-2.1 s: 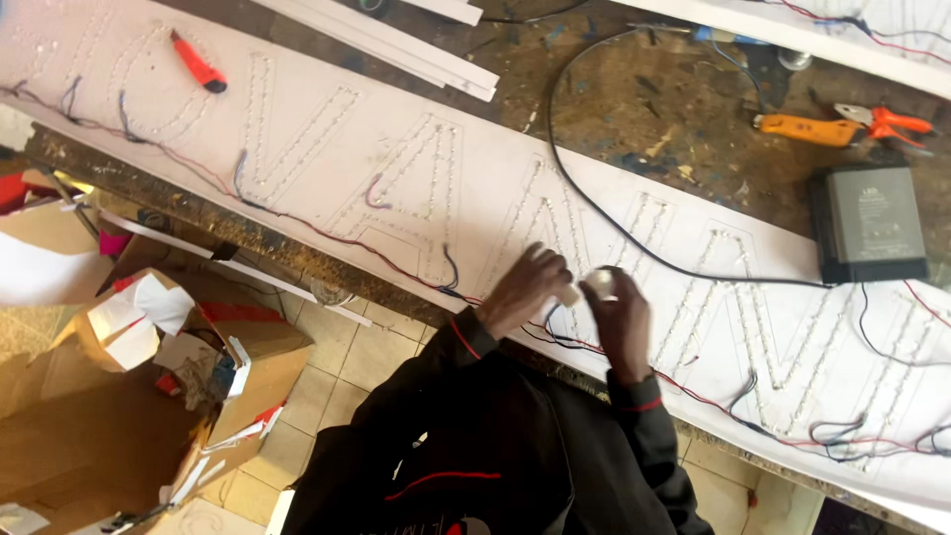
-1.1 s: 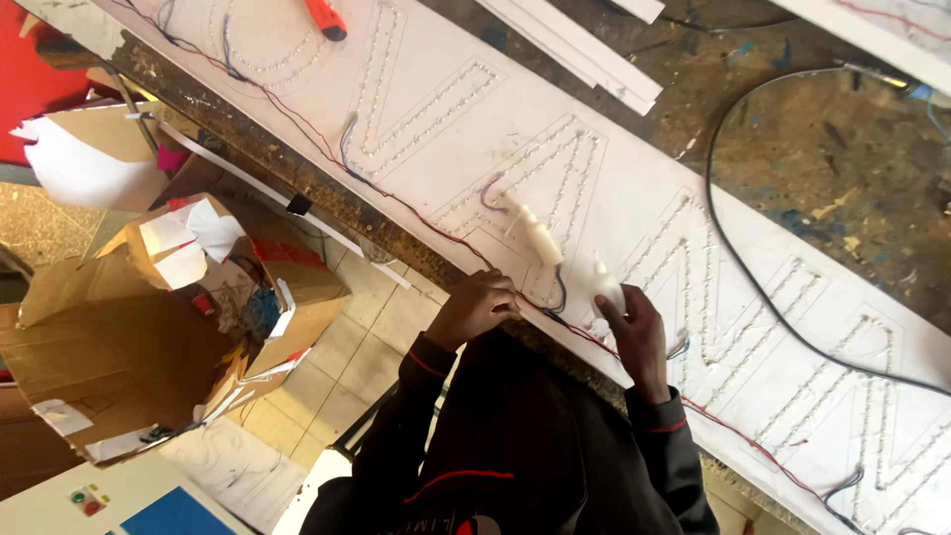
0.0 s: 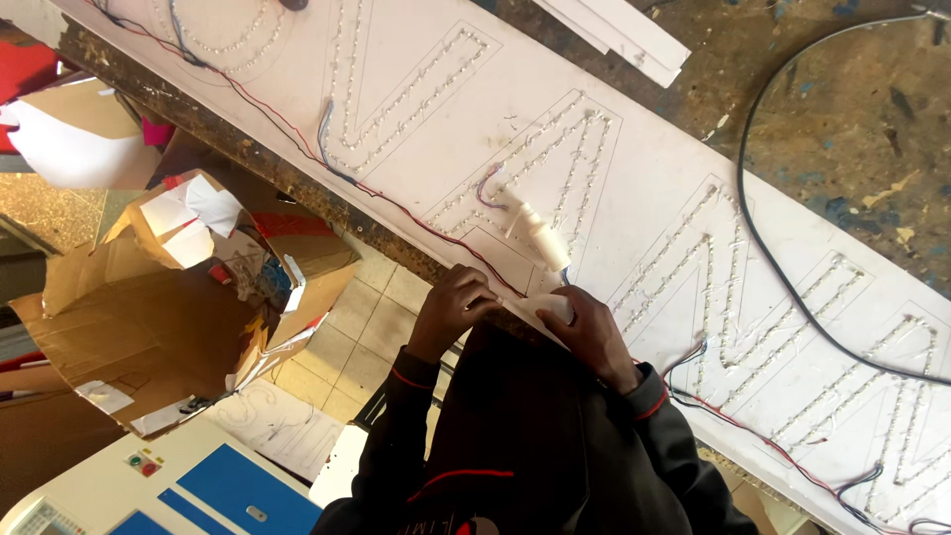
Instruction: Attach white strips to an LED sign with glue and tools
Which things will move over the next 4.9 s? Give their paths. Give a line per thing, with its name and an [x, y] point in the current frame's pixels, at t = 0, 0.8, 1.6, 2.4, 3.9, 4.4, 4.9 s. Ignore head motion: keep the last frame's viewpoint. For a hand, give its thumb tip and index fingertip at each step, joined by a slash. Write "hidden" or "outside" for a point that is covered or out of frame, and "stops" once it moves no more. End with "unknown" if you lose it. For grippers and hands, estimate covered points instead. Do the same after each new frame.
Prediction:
small white glue bottle: [547, 309] [546, 305] [543, 304] [538, 302] [599, 276] [597, 236] [594, 242]
left hand: [503, 303]/[494, 303] [496, 297]/[487, 303] [493, 294]/[486, 302] [495, 288]/[487, 292] [485, 293]/[479, 292] [513, 231]/[518, 214] [522, 214]/[530, 187]
right hand: [539, 307]/[548, 295] [539, 298]/[551, 297] [537, 298]/[548, 299] [529, 300]/[541, 295] [586, 285]/[613, 245] [580, 242]/[609, 212] [580, 282]/[616, 227]

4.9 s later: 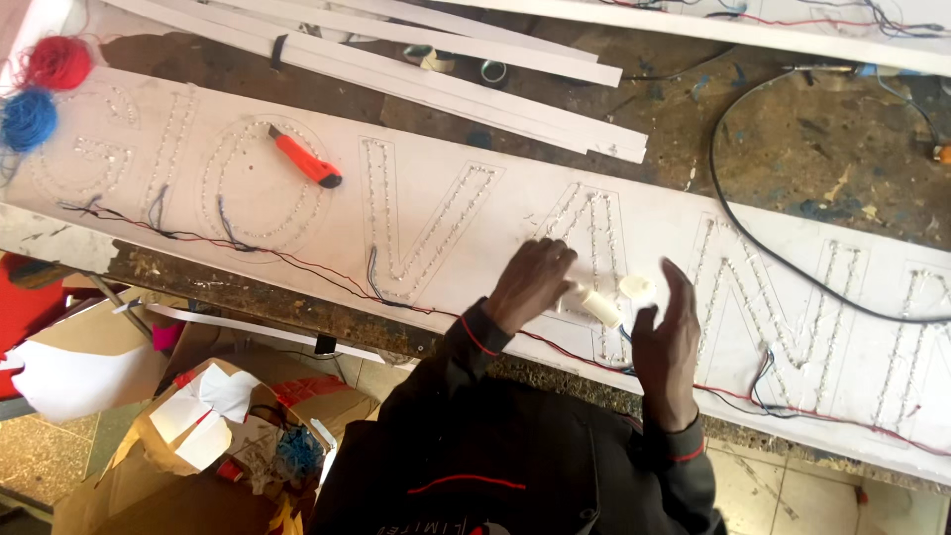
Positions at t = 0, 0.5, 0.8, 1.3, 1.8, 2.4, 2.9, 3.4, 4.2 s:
red utility knife: [305, 156] [305, 156] [305, 156] [305, 156] [305, 156] [417, 125] [586, 107] [689, 161] [749, 160]
long white strip: [364, 77] [364, 77] [376, 78] [383, 71] [362, 70] [362, 70] [362, 70] [379, 67] [504, 43]
left hand: [569, 285]/[568, 262] [595, 180]/[590, 137] [573, 141]/[565, 109] [545, 149]/[544, 128] [421, 133]/[393, 110] [401, 153]/[395, 145] [564, 155]/[574, 140] [592, 125]/[603, 106] [667, 161]/[676, 130]
right hand: [658, 316]/[671, 259] [583, 185]/[571, 146] [570, 164]/[565, 126] [558, 158]/[550, 128] [426, 166]/[418, 121] [414, 130]/[423, 140] [569, 137]/[590, 129] [665, 178]/[668, 176] [736, 174]/[755, 144]

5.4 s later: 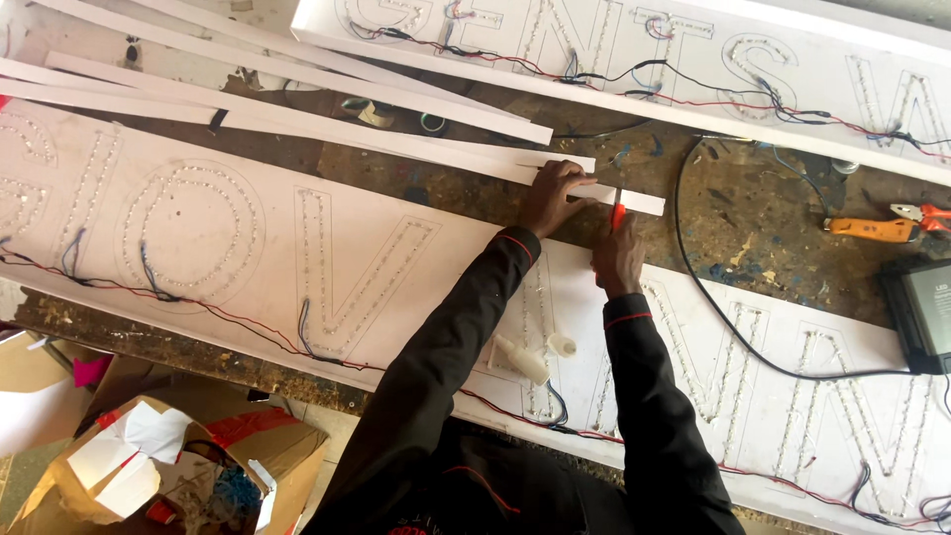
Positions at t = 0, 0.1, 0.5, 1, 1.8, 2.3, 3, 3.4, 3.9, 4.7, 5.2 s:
red utility knife: [615, 227] [616, 228] [618, 222] [610, 226] [610, 243] [662, 241] stops
long white strip: [364, 137] [360, 138] [360, 135] [361, 137] [368, 142] [365, 144] [346, 142] [333, 156] stops
short white strip piece: hidden hidden hidden hidden hidden hidden [601, 211] [578, 267] [515, 380] [503, 428] [501, 425]
left hand: [596, 198]/[596, 182] [597, 201]/[599, 182] [602, 196]/[598, 187] [599, 198]/[595, 188] [603, 201]/[599, 192] [597, 205]/[596, 189] [587, 199]/[592, 179] [586, 278]/[592, 262] [499, 380]/[498, 373] [479, 421]/[481, 422] [481, 428]/[482, 427]
right hand: [610, 221]/[615, 224] [608, 221]/[620, 223] [608, 224]/[621, 214] [598, 226]/[614, 220] [602, 248]/[625, 233] [643, 239]/[670, 235] [600, 216]/[606, 222] [591, 277]/[580, 286] [537, 387]/[533, 376] [529, 431]/[528, 424] [518, 437]/[521, 440]

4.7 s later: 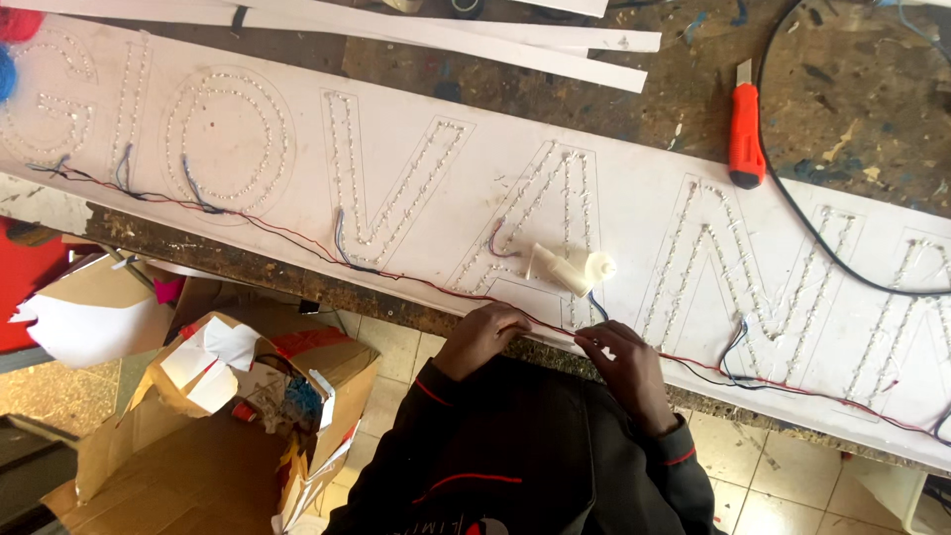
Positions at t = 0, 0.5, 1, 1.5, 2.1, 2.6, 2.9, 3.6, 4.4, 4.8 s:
small white glue bottle: [600, 267] [600, 267] [600, 267] [600, 267] [633, 267] [599, 357] [574, 349] [558, 344] [587, 352] [594, 355]
left hand: [526, 327]/[528, 328] [528, 334]/[529, 334] [532, 336]/[530, 335] [532, 334]/[533, 332] [532, 324]/[531, 326] [534, 315]/[537, 313] [533, 313]/[536, 303] stops
right hand: [579, 337]/[578, 330] [566, 343]/[570, 347] [562, 347]/[569, 351] [558, 348]/[568, 349] [614, 271]/[625, 263] [579, 364]/[599, 351] [558, 355]/[580, 345] [547, 351]/[568, 347] [570, 354]/[591, 354] [576, 355]/[599, 353]

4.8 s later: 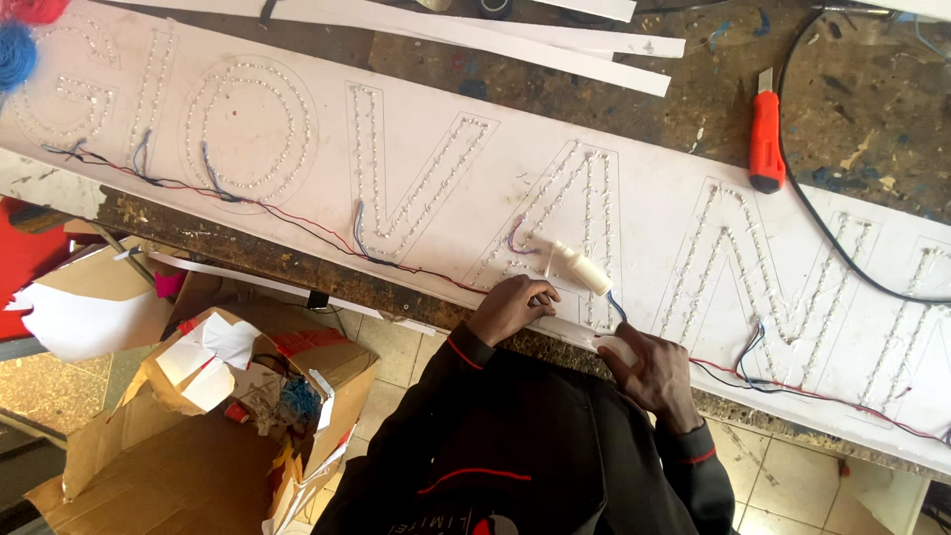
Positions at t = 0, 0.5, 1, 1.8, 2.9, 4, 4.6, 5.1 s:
small white glue bottle: [615, 349] [589, 333] [603, 336] [572, 333] [683, 281] stops
cream spray bottle: [580, 269] [580, 269] [580, 269] [580, 269] [595, 266] [595, 350] [608, 333] [611, 323]
left hand: [555, 306]/[557, 298] [556, 306]/[557, 299] [555, 303]/[556, 296] [554, 315]/[557, 303] [552, 314]/[554, 304] [551, 317]/[550, 308] [549, 317]/[549, 309] [550, 335]/[549, 326]
right hand: [598, 348]/[620, 348] [574, 331]/[589, 336] [583, 342]/[602, 337] [559, 338]/[578, 337] [576, 285]/[601, 273] [579, 355]/[599, 379] [587, 328]/[596, 343] [569, 359]/[587, 343]

